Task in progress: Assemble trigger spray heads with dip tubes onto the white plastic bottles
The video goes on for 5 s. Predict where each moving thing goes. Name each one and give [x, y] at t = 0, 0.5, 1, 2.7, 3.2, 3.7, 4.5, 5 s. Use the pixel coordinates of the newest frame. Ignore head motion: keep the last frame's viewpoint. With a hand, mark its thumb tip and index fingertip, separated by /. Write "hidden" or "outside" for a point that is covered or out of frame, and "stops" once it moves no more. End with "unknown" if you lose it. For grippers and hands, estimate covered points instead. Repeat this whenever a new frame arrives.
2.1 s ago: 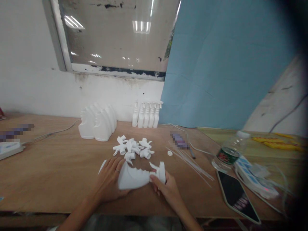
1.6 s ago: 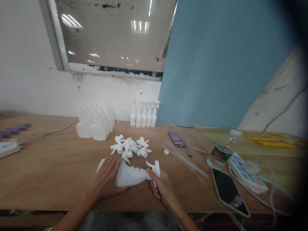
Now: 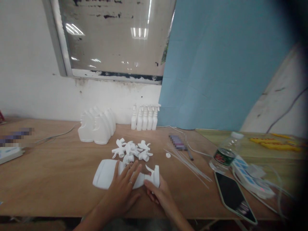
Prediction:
white plastic bottle: [118, 176] [110, 181] [109, 181] [129, 119] [130, 118] [129, 120] stops
white trigger spray head: [154, 176] [148, 182] [149, 183] [131, 106] stops
white trigger spray head: hidden hidden hidden hidden hidden hidden [118, 153] [125, 166]
left hand: [138, 190]/[142, 167] [135, 190]/[139, 171] [135, 190]/[139, 173] [129, 124]/[127, 123] [132, 123]/[130, 122] [127, 129]/[126, 126] [119, 156]/[120, 150] [119, 162]/[119, 169]
right hand: [145, 178]/[147, 177] [140, 191]/[140, 176] [139, 193]/[139, 177] [160, 176]/[158, 168] unknown

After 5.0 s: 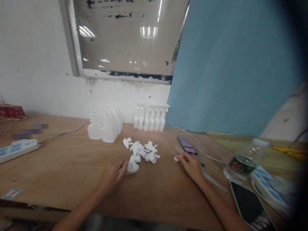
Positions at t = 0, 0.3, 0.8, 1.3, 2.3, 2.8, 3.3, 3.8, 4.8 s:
white trigger spray head: [132, 167] [142, 192] [142, 190] [142, 188] [145, 189] [146, 189] [146, 189] [145, 188] [144, 187]
clear dip tube: hidden hidden hidden hidden hidden hidden hidden [180, 161] [167, 163]
left hand: [127, 163]/[126, 170] [139, 176]/[136, 187] [138, 179]/[139, 184] [140, 197]/[146, 184] [140, 194]/[148, 188] [139, 194]/[146, 187] [141, 195]/[146, 187] [139, 192]/[144, 178] [138, 192]/[144, 178]
right hand: [179, 155]/[180, 159] [173, 168]/[167, 165] [148, 196]/[142, 187] [149, 194]/[147, 191] [148, 196]/[144, 191] unknown

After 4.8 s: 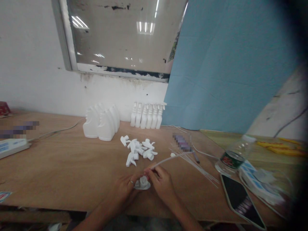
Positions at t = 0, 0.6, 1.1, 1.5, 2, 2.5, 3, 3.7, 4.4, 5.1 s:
white trigger spray head: [143, 184] [143, 183] [143, 184] [142, 184] [139, 176] [175, 167] [187, 163] [193, 165] [169, 169] [167, 171]
clear dip tube: [166, 160] [164, 155] [165, 165] [164, 163] [138, 140] [156, 146] [160, 156] [163, 156] hidden hidden
white plastic bottle: [105, 128] [105, 128] [105, 128] [105, 128] [105, 128] [107, 126] [106, 128] [110, 145] [131, 170] [130, 172]
left hand: [137, 188]/[143, 174] [138, 189]/[143, 177] [138, 189]/[143, 177] [137, 189]/[143, 177] [138, 181]/[139, 168] [119, 131]/[113, 122] [112, 130]/[101, 120] [111, 151]/[116, 139] [134, 181]/[141, 166] [133, 181]/[141, 168]
right hand: [147, 169]/[147, 175] [148, 165]/[148, 172] [147, 174]/[145, 179] [144, 177]/[145, 182] [150, 186]/[147, 169] [174, 173]/[176, 161] [189, 168]/[182, 160] [195, 169]/[190, 165] [167, 173]/[164, 164] [161, 174]/[163, 163]

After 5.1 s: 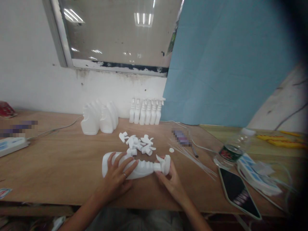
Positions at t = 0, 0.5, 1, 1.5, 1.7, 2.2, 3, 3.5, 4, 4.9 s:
white trigger spray head: [164, 165] [164, 165] [164, 164] [161, 165] [162, 166] [162, 167] [151, 181] [163, 173] [133, 81] [129, 99]
white plastic bottle: [128, 167] [128, 167] [129, 167] [127, 167] [127, 168] [128, 170] [112, 170] [127, 170] [127, 111] [127, 113]
left hand: [130, 176]/[138, 163] [131, 176]/[138, 163] [131, 177]/[139, 163] [132, 176]/[137, 161] [133, 177]/[137, 162] [132, 180]/[137, 165] [133, 180]/[141, 173] [129, 174]/[136, 160] [126, 116]/[121, 111] [130, 114]/[127, 113]
right hand: [158, 168]/[160, 158] [157, 169]/[160, 158] [157, 169]/[160, 159] [156, 172]/[159, 159] [156, 169]/[159, 159] [156, 168]/[162, 179] [144, 192]/[144, 184] [156, 179]/[155, 169] [165, 163]/[167, 153] [159, 173]/[158, 161]

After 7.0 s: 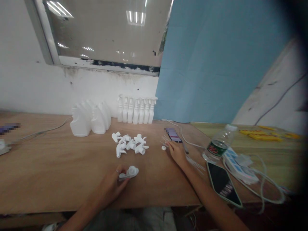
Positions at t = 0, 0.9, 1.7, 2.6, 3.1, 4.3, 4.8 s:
white trigger spray head: [131, 173] [134, 175] [134, 175] [136, 176] [136, 176] [135, 177] [133, 178]
clear dip tube: hidden hidden hidden [180, 153] [180, 154] [149, 152] [129, 164]
left hand: [127, 177]/[126, 174] [130, 182]/[134, 171] [131, 182]/[139, 173] [131, 183]/[136, 177] [130, 182]/[133, 169] [133, 182]/[135, 172] [133, 183]/[136, 174]
right hand: [168, 143]/[164, 143] [139, 182]/[134, 171] [140, 182]/[132, 171] [190, 160]/[189, 157] [192, 160]/[191, 162] [135, 169]/[137, 173] [134, 173]/[134, 179]

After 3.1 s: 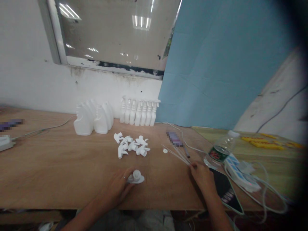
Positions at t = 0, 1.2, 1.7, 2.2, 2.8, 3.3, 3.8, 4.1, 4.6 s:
white trigger spray head: [137, 177] [136, 179] [134, 180] [132, 176] [147, 178] [175, 161] [187, 162] [186, 162] [171, 162]
clear dip tube: [181, 157] [152, 154] [131, 165] [128, 146] [136, 151] [145, 144] [148, 144] [157, 153] [156, 162]
white plastic bottle: [83, 123] [83, 123] [83, 123] [83, 123] [83, 123] [85, 120] [94, 131] [102, 136] [124, 159]
left hand: [132, 183]/[135, 170] [134, 184]/[137, 174] [135, 185]/[137, 176] [133, 176]/[133, 172] [121, 156]/[121, 153] [94, 125]/[75, 118] [94, 140]/[87, 125] [96, 144]/[95, 128] [111, 167]/[120, 150]
right hand: [193, 164]/[192, 166] [138, 170]/[139, 175] [136, 174]/[136, 181] [143, 180]/[136, 169] [151, 181]/[151, 168] [170, 165]/[168, 162] [184, 165]/[180, 163] [182, 166]/[178, 163] [167, 167]/[165, 161]

